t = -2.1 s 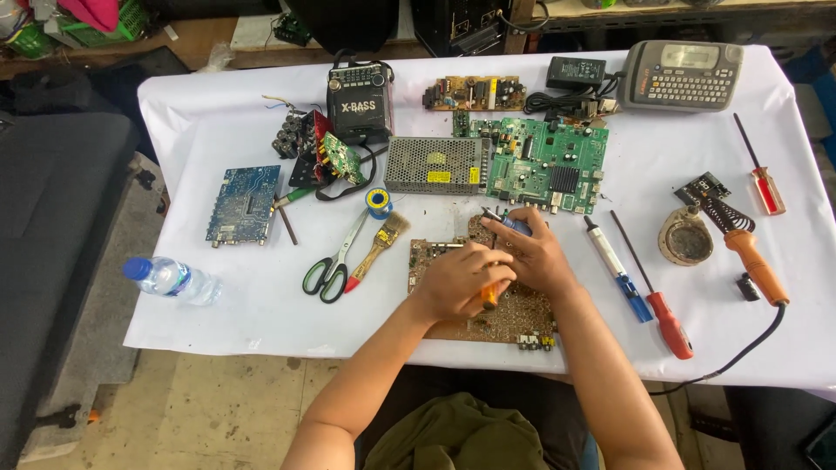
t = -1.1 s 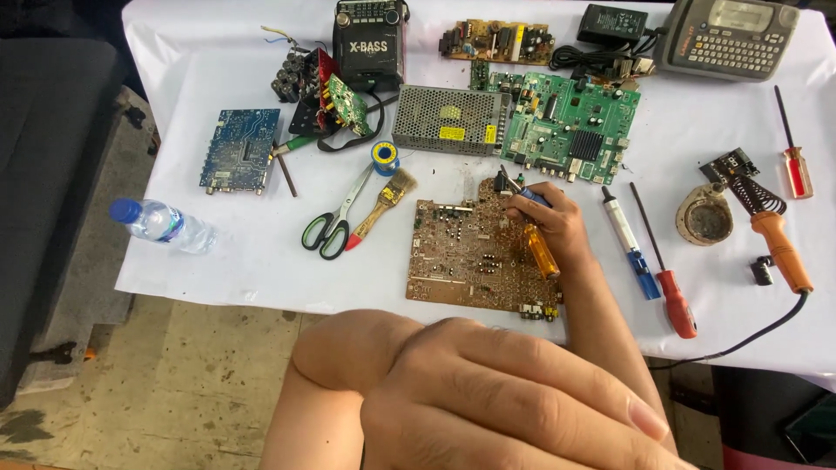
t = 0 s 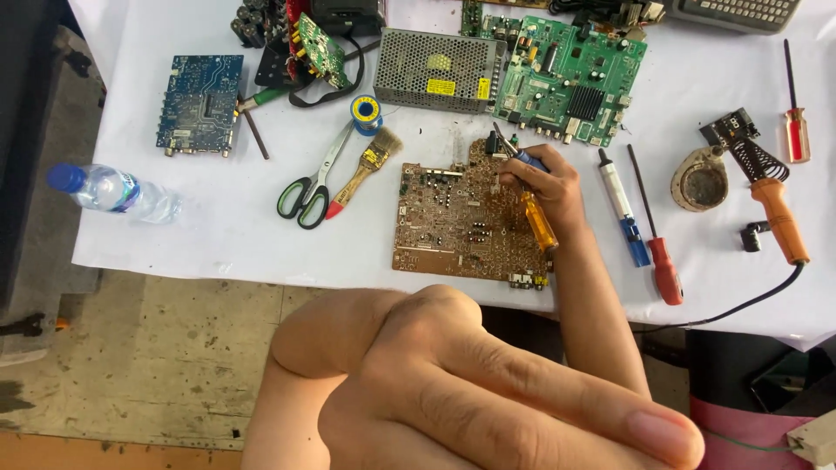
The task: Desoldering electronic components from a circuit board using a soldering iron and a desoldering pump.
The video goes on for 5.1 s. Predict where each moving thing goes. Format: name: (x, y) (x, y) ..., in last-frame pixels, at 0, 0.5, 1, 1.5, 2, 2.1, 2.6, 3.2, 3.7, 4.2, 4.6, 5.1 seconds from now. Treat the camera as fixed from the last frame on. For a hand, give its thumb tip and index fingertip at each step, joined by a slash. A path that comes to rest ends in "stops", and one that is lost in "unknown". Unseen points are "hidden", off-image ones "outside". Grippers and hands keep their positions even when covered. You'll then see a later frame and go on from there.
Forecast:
orange-handled screwdriver: (536, 214) (536, 213) (541, 213) (505, 202) (429, 137) (428, 137) (430, 141) (435, 142) (437, 144) (439, 143) (371, 114) (438, 258)
blue-handled screwdriver: (526, 158) (526, 160) (520, 160) (522, 151) (534, 153) (535, 155) (546, 161) (550, 153) (545, 158) (540, 157) (554, 156) (529, 157)
left hand: outside/(550, 462) outside (520, 255)/(537, 199) (508, 200)/(518, 189) (431, 138)/(429, 128) (433, 139)/(431, 129) (435, 145)/(432, 130) (444, 150)/(440, 123) (446, 150)/(442, 125) (443, 151)/(440, 122) (382, 110)/(391, 98) (473, 281)/(447, 255)
right hand: (498, 174)/(499, 168) (499, 176)/(501, 169) (501, 184)/(499, 170) (508, 168)/(504, 152) (516, 159)/(530, 137) (515, 159)/(528, 141) (526, 154)/(527, 158) (533, 145)/(527, 158) (526, 152)/(527, 158) (521, 151)/(523, 156) (532, 149)/(541, 138) (511, 166)/(518, 151)

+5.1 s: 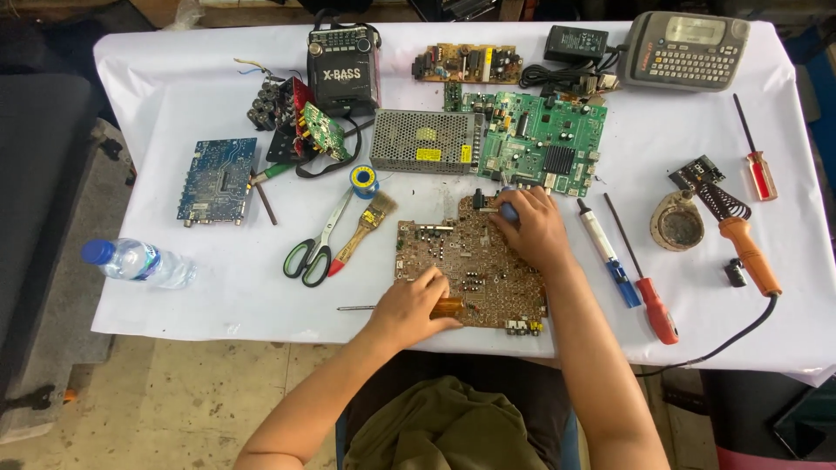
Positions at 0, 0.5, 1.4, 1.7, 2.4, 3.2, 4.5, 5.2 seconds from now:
orange-handled screwdriver: (431, 307) (426, 296) (423, 283) (423, 282) (427, 284) (413, 283) (429, 162) (434, 199)
blue-handled screwdriver: (509, 209) (516, 197) (530, 197) (531, 193) (604, 139) (548, 177) (569, 171) (540, 184)
large brown circuit board: (472, 268) (471, 253) (465, 241) stops
large green circuit board: (543, 141) (543, 141) (543, 141) (543, 141) (549, 130) (557, 138) (563, 134) (564, 136)
left hand: (465, 327)/(440, 303) (457, 311)/(431, 295) (437, 287)/(428, 284) (450, 289)/(428, 282) (461, 295)/(432, 282) (442, 295)/(410, 272) (432, 173)/(417, 151) (453, 209)/(430, 193)
right hand: (495, 218)/(499, 204) (497, 202)/(509, 187) (510, 205)/(521, 186) (513, 199)/(521, 182) (562, 162)/(601, 132) (528, 193)/(544, 167) (547, 184)/(567, 159) (509, 202)/(532, 175)

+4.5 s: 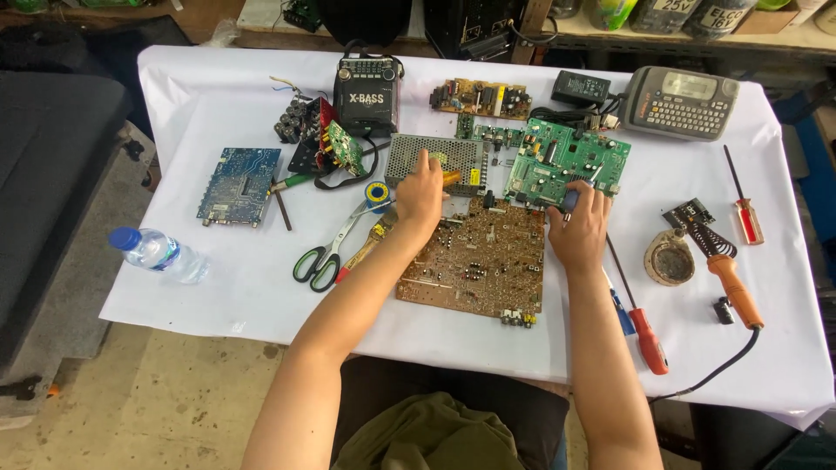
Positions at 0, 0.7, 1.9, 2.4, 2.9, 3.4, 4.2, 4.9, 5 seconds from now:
orange-handled screwdriver: (440, 181) (443, 216) (443, 210) (420, 201) (431, 210) (436, 207) (443, 216) stops
blue-handled screwdriver: (571, 200) (543, 209) (536, 213) (525, 215) (514, 219) (520, 199) (512, 209) stops
left hand: (441, 193)/(429, 171) (460, 227)/(439, 210) (466, 206)/(472, 194) (426, 196)/(429, 197) (447, 208)/(443, 203) (456, 207)/(454, 202) (464, 220)/(463, 210) stops
right hand: (550, 211)/(570, 188) (513, 224)/(536, 200) (516, 214)/(524, 196) (508, 214)/(511, 205) (498, 225)/(508, 210) (506, 199)/(509, 199) (498, 211)/(503, 204) stops

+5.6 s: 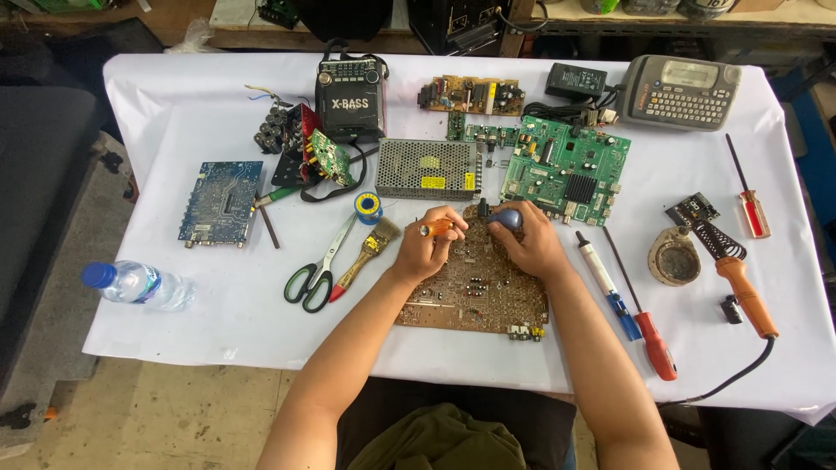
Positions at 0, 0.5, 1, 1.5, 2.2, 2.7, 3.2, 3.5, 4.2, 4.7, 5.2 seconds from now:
blue-handled screwdriver: (507, 219) (507, 219) (516, 217) (519, 218) (520, 216) (519, 216) (521, 216) (521, 215) (529, 210) stops
right hand: (493, 225)/(498, 213) (493, 224)/(499, 212) (501, 224)/(506, 215) (503, 224)/(509, 217) (505, 221)/(510, 216) (504, 221)/(509, 217) (508, 220)/(512, 216) (507, 220)/(511, 216) (512, 210)/(519, 211) stops

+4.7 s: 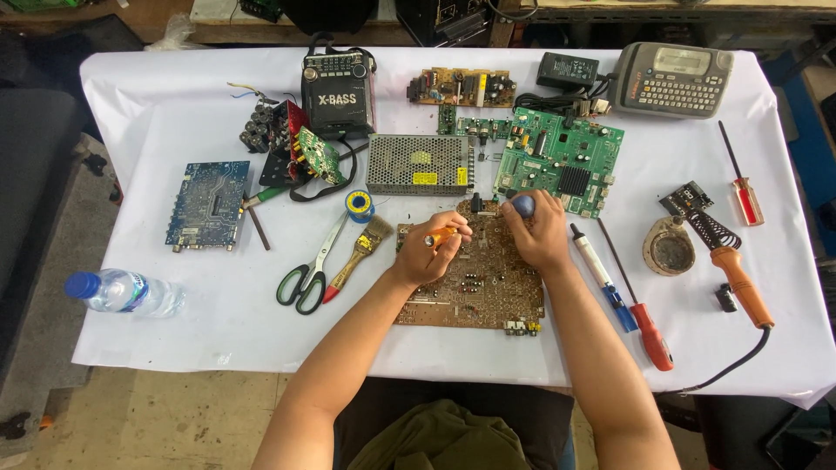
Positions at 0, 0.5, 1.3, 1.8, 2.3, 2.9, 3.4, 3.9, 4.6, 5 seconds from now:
orange-handled screwdriver: (444, 236) (438, 234) (441, 231) (438, 232) (439, 231) (436, 228) (434, 231) (430, 230) stops
blue-handled screwdriver: (522, 205) (525, 204) (523, 205) (525, 205) (509, 215) (506, 216) (503, 218) (493, 222) stops
left hand: (459, 238)/(466, 225) (455, 238)/(461, 221) (459, 234)/(463, 219) (455, 233)/(462, 226) (454, 234)/(460, 227) (454, 229)/(455, 216) (450, 236)/(453, 221) (447, 238)/(449, 222) (442, 239)/(444, 221) (438, 243)/(443, 221)
right hand: (503, 206)/(511, 206) (507, 204)/(517, 204) (506, 207)/(515, 207) (507, 208)/(517, 208) (491, 220)/(500, 214) (489, 221)/(498, 212) (487, 224)/(496, 214) (477, 228)/(485, 214) stops

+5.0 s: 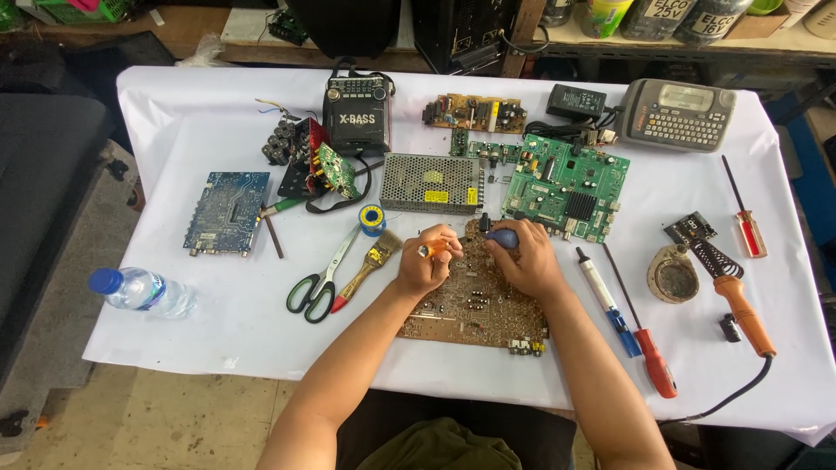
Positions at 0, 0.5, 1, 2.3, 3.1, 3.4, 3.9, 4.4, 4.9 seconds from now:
orange-handled screwdriver: (436, 247) (441, 245) (441, 245) (444, 246) (449, 250) (453, 251) (452, 250) (445, 247) (443, 248)
blue-handled screwdriver: (503, 239) (503, 239) (502, 241) (503, 241) (510, 237) (516, 236) stops
left hand: (449, 257)/(454, 237) (453, 257)/(458, 239) (452, 260)/(459, 240) (454, 259)/(462, 235) (461, 263)/(468, 234) (466, 264)/(473, 236) (473, 251)/(472, 229) (466, 247)/(466, 227) (466, 246)/(466, 226)
right hand: (487, 243)/(495, 231) (486, 245)/(494, 232) (487, 246)/(493, 234) (488, 247)/(494, 236) (493, 242)/(502, 232) (498, 240)/(507, 234) stops

